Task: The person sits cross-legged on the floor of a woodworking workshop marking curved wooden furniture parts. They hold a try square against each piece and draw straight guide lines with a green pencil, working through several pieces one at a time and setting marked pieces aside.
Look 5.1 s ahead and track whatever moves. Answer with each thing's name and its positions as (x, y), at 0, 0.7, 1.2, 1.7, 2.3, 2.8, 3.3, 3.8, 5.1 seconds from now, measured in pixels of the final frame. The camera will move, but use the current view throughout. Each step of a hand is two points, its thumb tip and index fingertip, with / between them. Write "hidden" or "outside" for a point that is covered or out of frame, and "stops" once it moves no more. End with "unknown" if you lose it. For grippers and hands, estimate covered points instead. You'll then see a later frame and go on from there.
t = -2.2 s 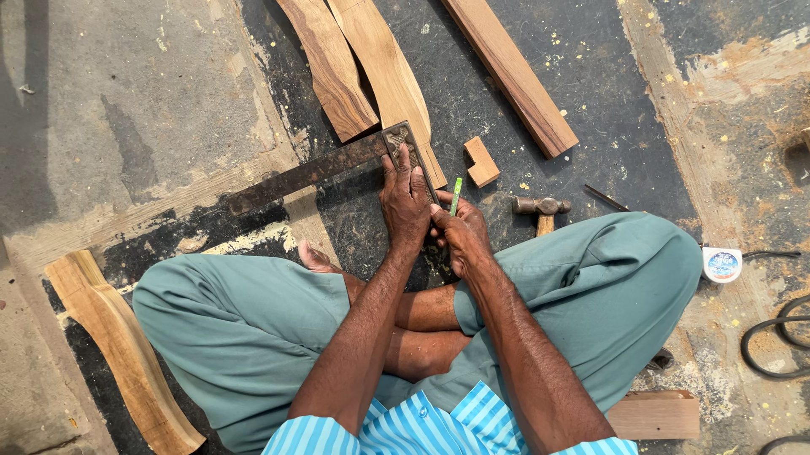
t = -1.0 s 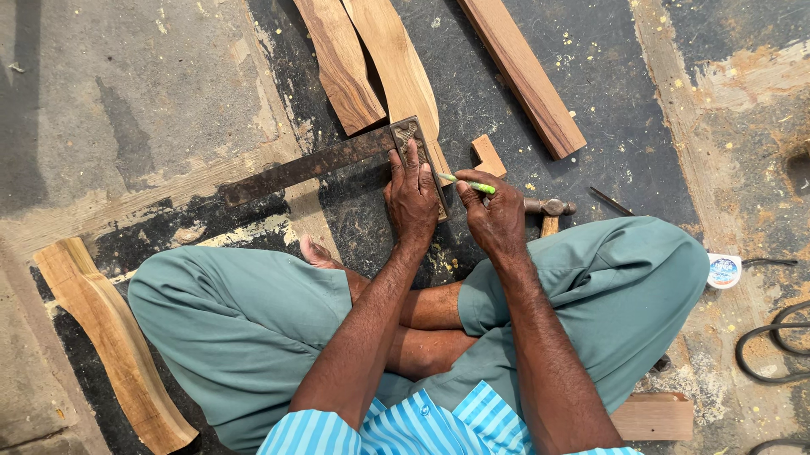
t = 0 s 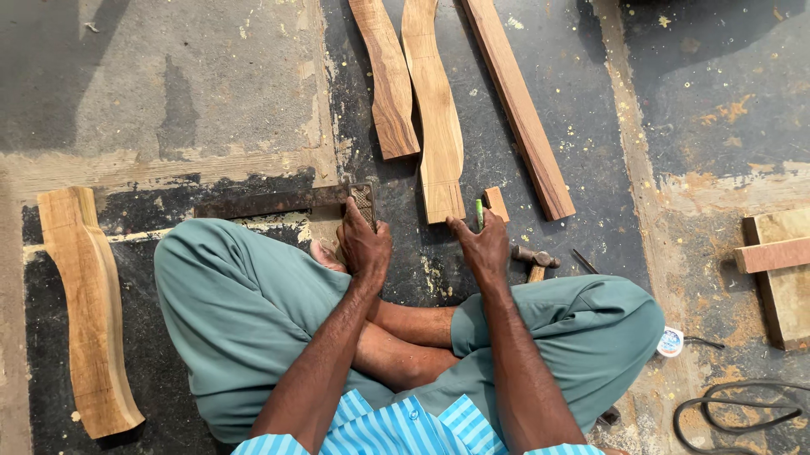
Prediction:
green pencil: (480, 215) (475, 261) (527, 212) (547, 219) (489, 186) (502, 237) (483, 227) (486, 237) (487, 225)
pale curved wooden leg: (437, 101) (416, 109) (111, 150) (128, 176) stops
golden-brown rough curved wooden leg: (91, 310) (91, 310) (91, 310) (105, 306) (179, 205) (439, 115) (444, 127) (443, 141) (470, 133)
left hand: (380, 222)/(349, 197) (390, 185)/(403, 202) (118, 211)/(140, 207) (169, 257)/(91, 264) (259, 229)/(221, 158) (403, 137)/(434, 110) (432, 252)/(432, 229) (436, 263)/(424, 230) (420, 250)/(418, 229)
right hand: (448, 221)/(478, 213) (454, 255)/(455, 245) (494, 206)/(499, 205) (513, 211)/(516, 212) (462, 186)/(462, 167) (473, 244)/(472, 224) (458, 228)/(457, 227) (464, 241)/(466, 241) (477, 226)/(475, 219)

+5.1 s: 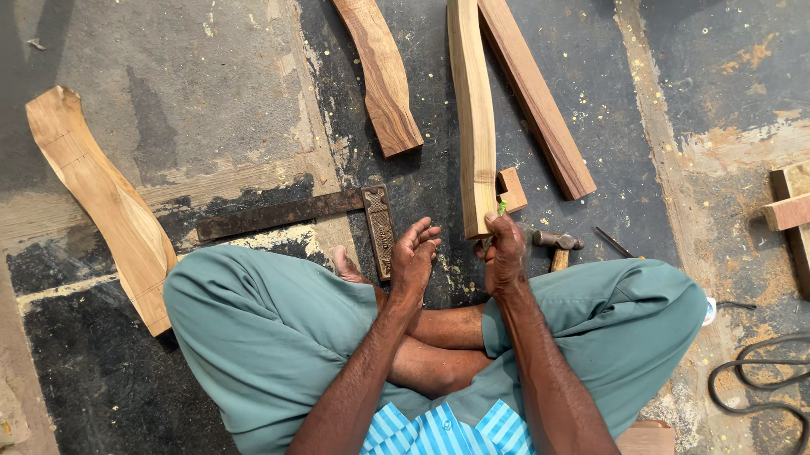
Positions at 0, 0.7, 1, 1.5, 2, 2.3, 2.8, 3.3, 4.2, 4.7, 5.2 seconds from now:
metal try square: (314, 207) (315, 197) (441, 159) (458, 161) (454, 143) (454, 136) (452, 134) (453, 136) (450, 133) (449, 135) (475, 119)
green pencil: (501, 210) (494, 223) (483, 253) (480, 233) (481, 219) (482, 212) (485, 209) (488, 209) (478, 210) (479, 207) (512, 205)
golden-brown rough curved wooden leg: (475, 114) (436, 115) stops
left hand: (432, 243)/(427, 219) (399, 224)/(372, 212) (445, 235)/(445, 224) (469, 222)/(447, 218) (468, 211)/(452, 200) (468, 212)/(455, 203) (460, 196)/(451, 177) (462, 194)/(450, 180) (451, 207)/(446, 193) (437, 218)/(449, 196) (439, 208)/(438, 197)
right hand: (492, 214)/(486, 204) (467, 235)/(475, 208) (479, 267)/(470, 228) (490, 252)/(473, 211) (496, 238)/(474, 197) (492, 237)/(475, 190) (492, 234)/(474, 186) (494, 235)/(474, 185) (479, 240)/(470, 181) (477, 239)/(470, 181) (495, 225)/(498, 179)

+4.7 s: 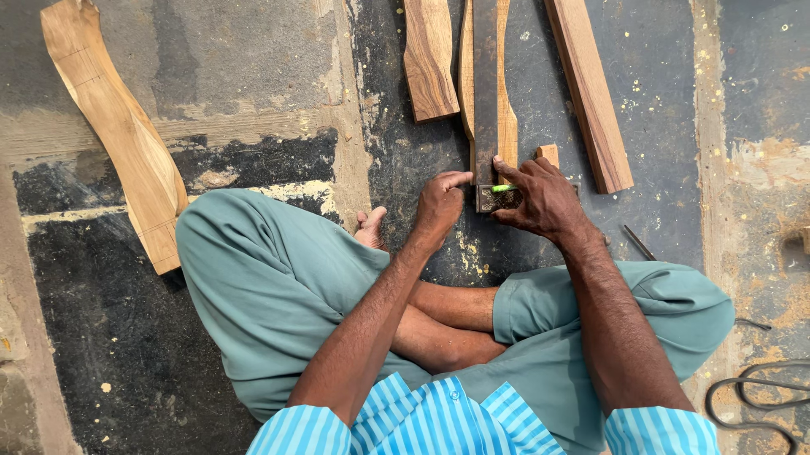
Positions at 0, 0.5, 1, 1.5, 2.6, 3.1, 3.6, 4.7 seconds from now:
metal try square: (485, 107) (517, 93) (266, 149) (51, 347) (160, 407) stops
green pencil: (504, 188) (541, 190) (426, 307) (550, 189) (379, 166) (564, 202) (578, 194) (461, 172)
pale curved wooden leg: (123, 133) (123, 133) (123, 133) (123, 133) (123, 133) (123, 133) (128, 133) (59, 170)
golden-brown rough curved wooden leg: (486, 78) (486, 78) (486, 78) (486, 78) (121, 316) (32, 243) outside outside
left hand: (457, 195)/(473, 173) (462, 184)/(461, 172) (307, 268)/(339, 249) (114, 370)/(122, 388) (225, 318)/(119, 267) (135, 186)/(55, 161) (215, 173)/(161, 149) (326, 146)/(312, 123)
right hand: (496, 221)/(499, 160) (520, 209)/(530, 161) (418, 298)/(409, 265) (520, 185)/(536, 179) (361, 216)/(312, 125) (516, 212)/(525, 190) (531, 205)/(543, 187) (426, 185)/(477, 158)

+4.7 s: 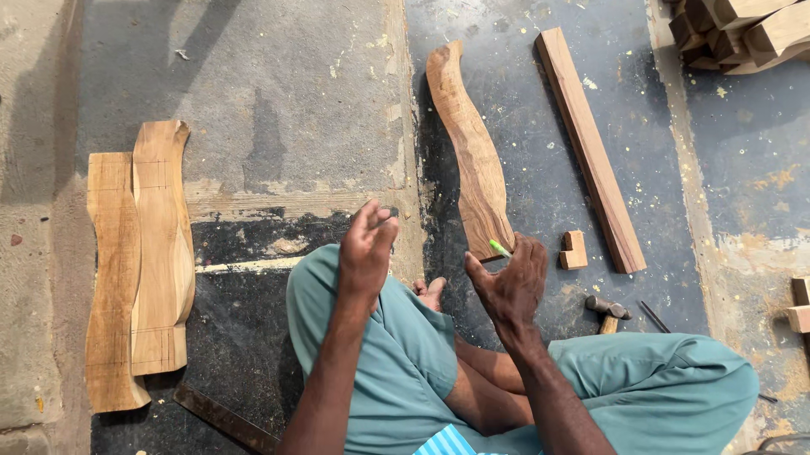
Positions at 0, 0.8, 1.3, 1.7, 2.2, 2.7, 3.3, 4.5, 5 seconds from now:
green pencil: (501, 249) (558, 369) (582, 349) (599, 334) (707, 230) (759, 68) (592, 316) (695, 272) (597, 323)
dark-grained curved wooden leg: (473, 152) (345, 207) (146, 232) (126, 268) stops
pale curved wooden leg with cross stripes: hidden hidden hidden outside outside outside (644, 205) (627, 252) (578, 172)
left hand: (393, 223)/(375, 202) (309, 183)/(369, 171) (187, 253)/(125, 236) (234, 212)/(189, 177) (524, 249)/(520, 248) (517, 246)/(508, 253) (522, 195)/(529, 198) (537, 216)/(545, 201) (485, 176)/(465, 128)
right hand: (469, 259)/(516, 238) (528, 345)/(524, 349) (567, 289)/(557, 288) (579, 312)/(552, 315) (696, 208)/(679, 211) (757, 39)/(741, 65) (579, 327)/(556, 297) (768, 236)/(632, 217) (562, 363)/(547, 274)

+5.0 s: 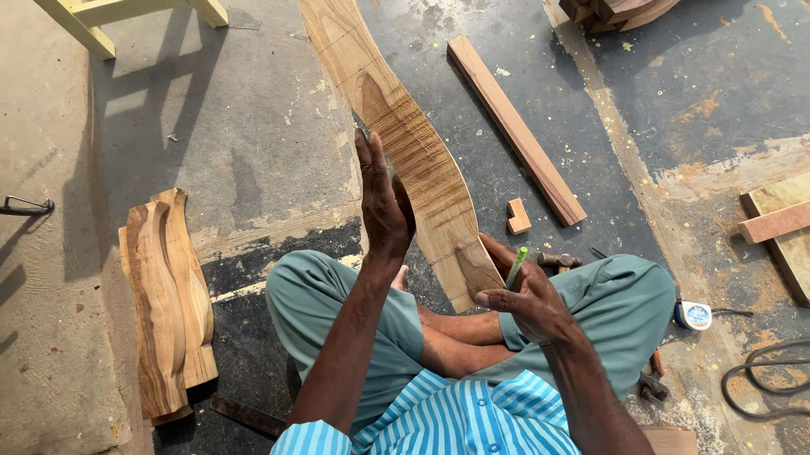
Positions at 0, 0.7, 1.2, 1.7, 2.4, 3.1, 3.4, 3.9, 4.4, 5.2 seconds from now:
green pencil: (515, 268) (493, 289) (511, 262) (510, 225) stops
golden-brown rough curved wooden leg: (129, 278) (129, 278) (129, 278) (129, 278) (129, 278) (129, 278) (129, 278) (129, 278) (145, 317) (150, 317)
dark-grained curved wooden leg: (154, 307) (154, 307) (154, 307) (170, 298) (184, 287) (176, 282) (174, 283) (244, 265) (216, 275) (216, 275)
pale curved wooden leg with cross stripes: (411, 152) (411, 184) (422, 198) (443, 177) stops
left hand: (401, 171)/(369, 139) (406, 212)/(404, 188) (465, 244)/(461, 235) (212, 383)/(139, 419) (266, 356)/(218, 369) (244, 327)/(190, 342) (230, 288)/(164, 299) (293, 270)/(247, 267) (198, 333)/(152, 345) (216, 377)/(172, 384)
right hand: (483, 303)/(477, 239) (466, 306)/(469, 259) (489, 260)/(487, 231) (491, 242)/(511, 230) (492, 241)/(516, 226) (486, 243)/(510, 229) (484, 242)/(510, 228) (483, 239)/(516, 224) (490, 241)/(514, 222) (485, 243)/(507, 222)

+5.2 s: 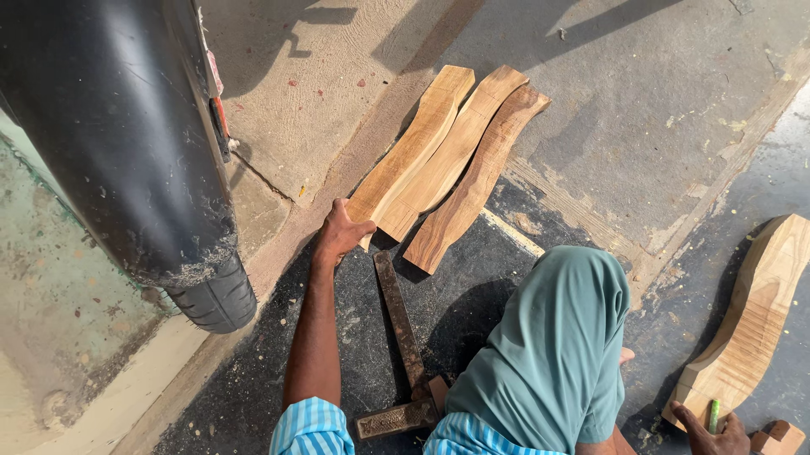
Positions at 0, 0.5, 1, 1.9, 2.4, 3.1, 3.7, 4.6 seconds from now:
green pencil: (714, 415) (713, 416) (712, 415) (711, 411) (712, 414) (694, 415) (636, 393) (727, 444)
pale curved wooden leg with cross stripes: (749, 322) (749, 322) (749, 322) (749, 322) (749, 322) (742, 323) (706, 305) (696, 298)
left hand: (374, 229)/(341, 196) (358, 218)/(326, 185) (420, 231)/(380, 194) (422, 219)/(382, 174) (432, 208)/(426, 160) (474, 212)/(475, 188) (635, 341)/(621, 358) (548, 323)/(549, 308)
right hand: (667, 392)/(703, 400) (667, 395)/(703, 413) (667, 395)/(704, 413) (665, 390)/(700, 411) (667, 395)/(697, 410) (653, 400)/(691, 408) (610, 388)/(643, 389) (707, 433)/(703, 431)

